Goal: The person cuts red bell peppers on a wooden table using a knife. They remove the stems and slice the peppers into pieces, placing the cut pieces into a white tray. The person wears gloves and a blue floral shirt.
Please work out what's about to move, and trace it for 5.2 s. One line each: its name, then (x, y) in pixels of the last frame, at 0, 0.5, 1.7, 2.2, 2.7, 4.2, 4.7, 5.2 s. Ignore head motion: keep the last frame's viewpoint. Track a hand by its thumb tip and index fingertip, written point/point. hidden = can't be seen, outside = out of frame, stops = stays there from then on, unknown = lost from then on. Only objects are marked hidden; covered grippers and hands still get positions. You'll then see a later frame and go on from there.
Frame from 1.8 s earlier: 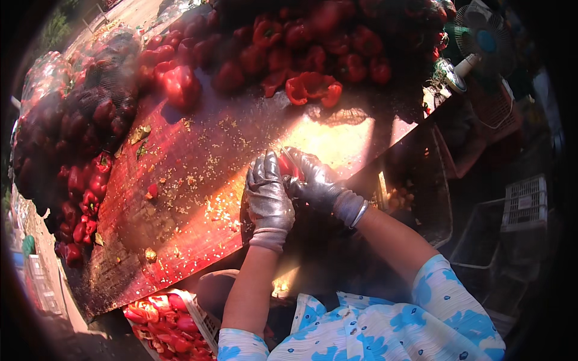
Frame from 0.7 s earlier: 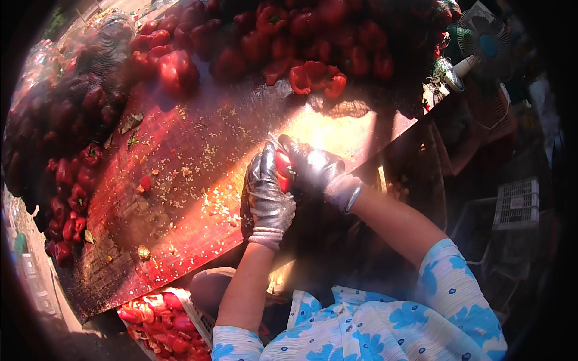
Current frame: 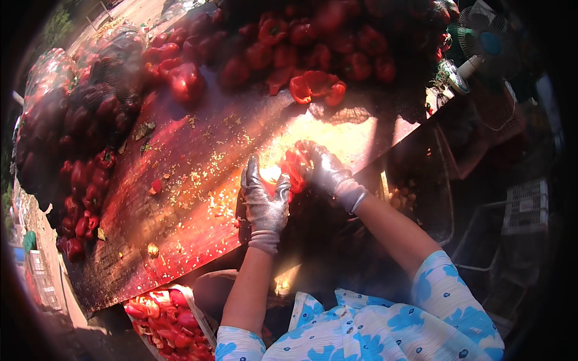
curved knife: (307, 155) (264, 168) (237, 161) (318, 100) (295, 188) (184, 337) (183, 340) (201, 322)
red bell pepper: (289, 169) (276, 180) (268, 193) (277, 186) (282, 175) (196, 353) outside (193, 358)
left hand: (281, 178)/(251, 159) (265, 180)/(251, 162) (249, 175)/(239, 169) (248, 178)/(228, 165) (277, 203)/(269, 184) (201, 359)/(177, 350) outside (193, 360)/outside
right hand: (296, 161)/(302, 145) (270, 198)/(258, 169) (253, 174)/(245, 170) (312, 131)/(309, 112) (308, 199)/(298, 179) (187, 344)/(190, 337) (206, 353)/(193, 347) (210, 330)/(203, 322)

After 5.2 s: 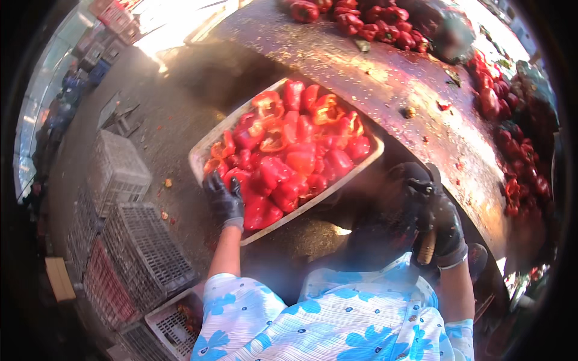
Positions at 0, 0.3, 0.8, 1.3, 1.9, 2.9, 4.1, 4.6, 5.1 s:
curved knife: (435, 185) (465, 195) (496, 238) (503, 233) (496, 195) (472, 227) (517, 254) (526, 239) (523, 210)
split-open red bell pepper: (512, 196) (512, 196) (512, 196) (503, 196) (472, 199) (238, 94) hidden hidden hidden
round red bell pepper: hidden hidden hidden hidden hidden hidden hidden (517, 227) (509, 208)
left hand: (232, 180)/(215, 170) (228, 177)/(215, 170) (439, 123)/(435, 115) (507, 190)/(504, 182) (473, 193)/(473, 186) (224, 121)/(227, 101) (506, 192)/(507, 187) (540, 193)/(547, 176) (526, 180)/(535, 184)
right hand: (435, 196)/(418, 185) (448, 213)/(441, 193) (493, 233)/(490, 226) (500, 231)/(494, 223) (488, 203)/(494, 201) (476, 222)/(469, 213) (514, 248)/(513, 246) (521, 239)/(522, 237) (513, 211)/(514, 205)

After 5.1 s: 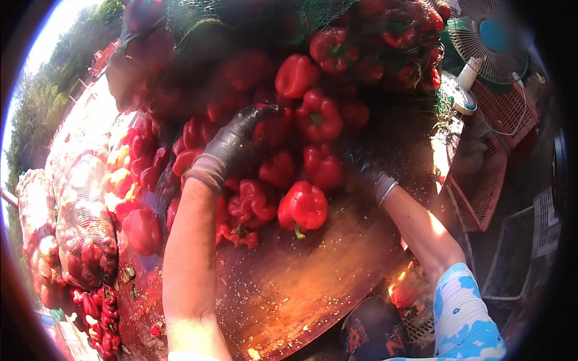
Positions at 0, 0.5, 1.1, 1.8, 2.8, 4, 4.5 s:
curved knife: (329, 146) (254, 183) (243, 268) outside (266, 344) (238, 317) (229, 317)
red bell pepper with green stem: (303, 208) (303, 208) (233, 291) (246, 288) (259, 296) (265, 298) (265, 304)
wrinkled red bell pepper: (251, 202) (211, 262) (179, 314) stops
round red bell pepper: (322, 167) (233, 218) (181, 277) stops
blocky red bell pepper: (275, 169) (208, 200) (197, 251) stops
small red bell pepper: hidden (189, 240) (155, 273) stops
large red bell pepper: (319, 116) (265, 172) (293, 184) stops
left hand: (263, 150)/(278, 113) (177, 243)/(172, 229) (217, 316)/(196, 304) (214, 317)/(212, 307) (236, 328)/(226, 321) (238, 334)/(226, 320) (239, 335)/(225, 322)
right hand: (329, 157)/(319, 148) (242, 206)/(243, 187) (238, 293)/(239, 270) outside (267, 359)/(267, 360) (247, 343)/(237, 311) (241, 340)/(233, 315)

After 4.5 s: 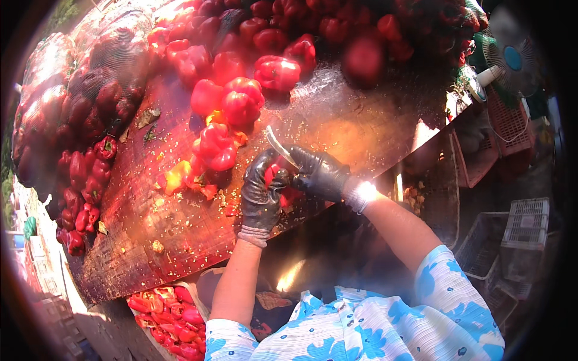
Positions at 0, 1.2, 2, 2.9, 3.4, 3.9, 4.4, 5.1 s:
curved knife: (281, 148) (282, 139) (332, 130) (254, 146) (268, 127) (289, 121) (383, 135) (263, 154)
red bell pepper with green stem: (282, 180) (281, 174) (287, 171) (270, 176) (297, 155) (298, 148) (293, 180) (275, 178)
left hand: (284, 173)/(271, 156) (286, 163)/(278, 151) (256, 149)/(255, 143) (253, 153)/(250, 147) (272, 161)/(263, 148) (275, 168)/(270, 153) (263, 164)/(257, 153) (263, 187)/(256, 172)
right hand: (285, 177)/(281, 151) (292, 171)/(284, 145) (324, 156)/(326, 145) (271, 166)/(269, 156) (276, 153)/(268, 136) (277, 164)/(273, 151) (370, 155)/(360, 138) (274, 184)/(273, 175)

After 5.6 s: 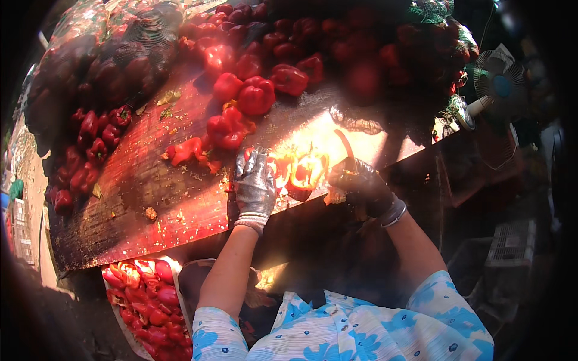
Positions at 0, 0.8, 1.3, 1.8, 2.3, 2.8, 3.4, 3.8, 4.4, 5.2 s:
curved knife: (347, 149) (297, 139) (309, 121) (310, 122) (340, 116) (329, 118) (312, 121) (341, 125) (388, 176) (354, 200)
red bell pepper with green stem: (291, 174) (279, 167) (288, 156) (290, 157) (299, 151) (288, 156) (290, 142) (299, 158) (263, 149) (133, 315)
left hand: (267, 170)/(263, 155) (303, 185)/(301, 169) (310, 176)/(311, 158) (310, 179)/(311, 168) (310, 159)/(304, 156) (298, 145)/(299, 145) (293, 136)/(294, 136) (261, 137)/(271, 135) (304, 162)/(297, 145) (118, 320)/(121, 310)
right hand: (336, 182)/(333, 175) (308, 159)/(311, 151) (316, 143)/(320, 148) (313, 142)/(318, 143) (330, 149)/(324, 133) (308, 155)/(306, 142) (313, 133)/(303, 149) (334, 127)/(319, 132) (390, 170)/(377, 167) (356, 189)/(338, 181)

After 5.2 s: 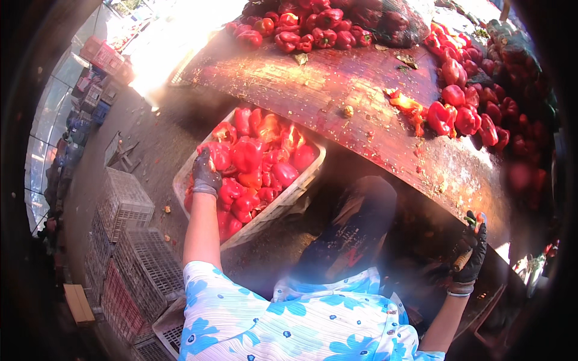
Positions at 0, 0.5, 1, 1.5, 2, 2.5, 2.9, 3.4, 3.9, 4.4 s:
curved knife: (474, 235) (482, 264) (492, 270) (452, 184) (460, 180) (454, 185) (459, 213) (460, 164) (460, 148) (478, 153)
red bell pepper with green stem: (219, 157) (237, 152) hidden hidden hidden hidden hidden hidden hidden hidden
wrinkled red bell pepper: (442, 118) (442, 118) (442, 118) (455, 159) (460, 165) (459, 166) (461, 165) (458, 165) (456, 159) (460, 165)
left hand: (203, 147)/(213, 145) (234, 150)/(222, 141) (412, 112)/(409, 96) (448, 160)/(452, 143) (447, 169)/(454, 155) (450, 166)/(454, 155) (452, 170)/(456, 152) (446, 167)/(457, 156) (439, 161)/(456, 155) (437, 169)/(450, 158)
right hand: (481, 229)/(477, 214) (496, 252)/(491, 241) (487, 265)/(488, 258) (455, 194)/(448, 193) (455, 187)/(447, 187) (447, 190)/(439, 195) (456, 208)/(453, 204) (450, 178)/(463, 164) (449, 172)/(463, 144) (465, 163)/(467, 157)

